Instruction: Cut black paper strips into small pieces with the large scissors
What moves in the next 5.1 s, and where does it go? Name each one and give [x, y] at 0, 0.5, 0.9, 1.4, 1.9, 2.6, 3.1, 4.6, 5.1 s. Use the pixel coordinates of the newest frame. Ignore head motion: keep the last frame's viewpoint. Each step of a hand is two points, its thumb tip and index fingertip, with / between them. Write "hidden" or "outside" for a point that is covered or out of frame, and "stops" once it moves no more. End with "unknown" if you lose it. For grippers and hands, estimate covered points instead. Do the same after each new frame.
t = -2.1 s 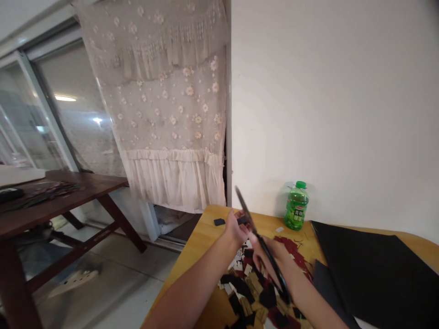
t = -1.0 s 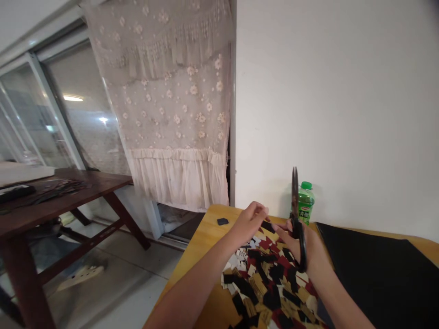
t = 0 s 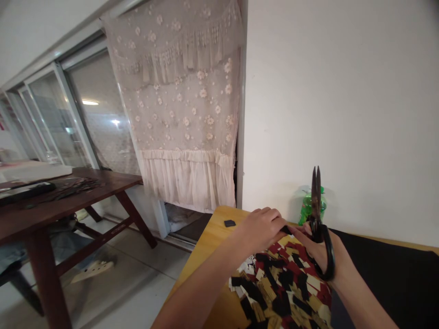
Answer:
large black-handled scissors: [318, 221] [322, 220] [320, 221] [321, 221] [322, 221] [329, 221] hidden [358, 222] [354, 223]
black paper strip: [285, 229] [287, 227] [288, 226] [289, 226] [291, 225] [307, 236] [315, 245] [310, 237] [308, 240]
left hand: [287, 236]/[282, 226] [289, 233]/[287, 222] [295, 234]/[289, 221] [299, 236]/[292, 222] [299, 237]/[292, 223] [314, 245]/[302, 229] [319, 254]/[311, 237] [302, 242]/[300, 230] [305, 243]/[299, 232]
right hand: [291, 226]/[305, 237] [291, 223]/[311, 237] [294, 222]/[311, 246] [295, 222]/[309, 248] [297, 222]/[310, 246] [312, 227]/[311, 250] unknown

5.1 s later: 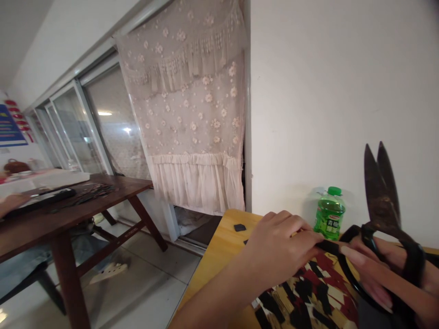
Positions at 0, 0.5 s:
left hand: [327, 251]/[319, 238] [338, 259]/[326, 241]
right hand: [336, 252]/[369, 283] [342, 245]/[376, 286]

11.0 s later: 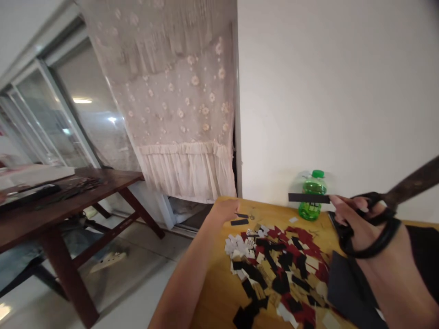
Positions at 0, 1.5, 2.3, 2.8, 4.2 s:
large black-handled scissors: [384, 203] [282, 226] [284, 226] [284, 224] [270, 231]
black paper strip: [309, 198] [265, 183] [275, 190] [274, 191] [255, 201]
left hand: [236, 217]/[239, 214] [254, 183]/[249, 198] [263, 188]/[259, 206] [262, 188]/[260, 207] [243, 186]/[267, 190]
right hand: [330, 198]/[354, 213] [264, 227]/[268, 225] [268, 222]/[267, 224] [269, 223]/[273, 230] [256, 227]/[265, 247]

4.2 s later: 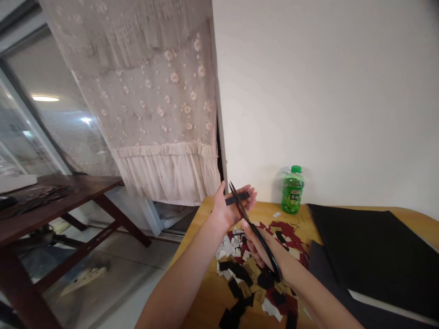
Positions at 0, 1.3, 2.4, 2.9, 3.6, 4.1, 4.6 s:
large black-handled scissors: [251, 227] [259, 226] [271, 212] [273, 212] [274, 215] [272, 213] [268, 214]
black paper strip: [237, 198] [238, 210] [247, 219] stops
left hand: [225, 183]/[248, 186] [231, 202]/[237, 199] [242, 189]/[256, 202] [239, 188]/[257, 203] [240, 189]/[262, 206] stops
right hand: [238, 224]/[247, 243] [244, 223]/[259, 236] [249, 218]/[260, 215] [250, 219]/[265, 217] [254, 219]/[271, 222] [251, 221]/[266, 219] [250, 222]/[258, 220]

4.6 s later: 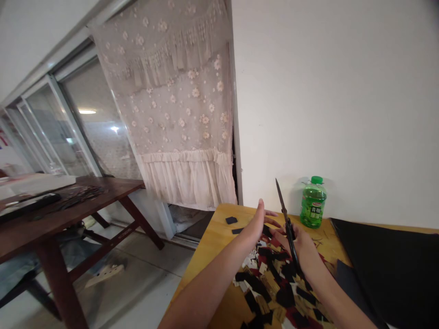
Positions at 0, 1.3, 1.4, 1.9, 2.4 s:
left hand: [260, 199]/[279, 215] [260, 199]/[279, 215] [261, 200]/[279, 216] [264, 203]/[279, 218] [274, 222]/[278, 216]

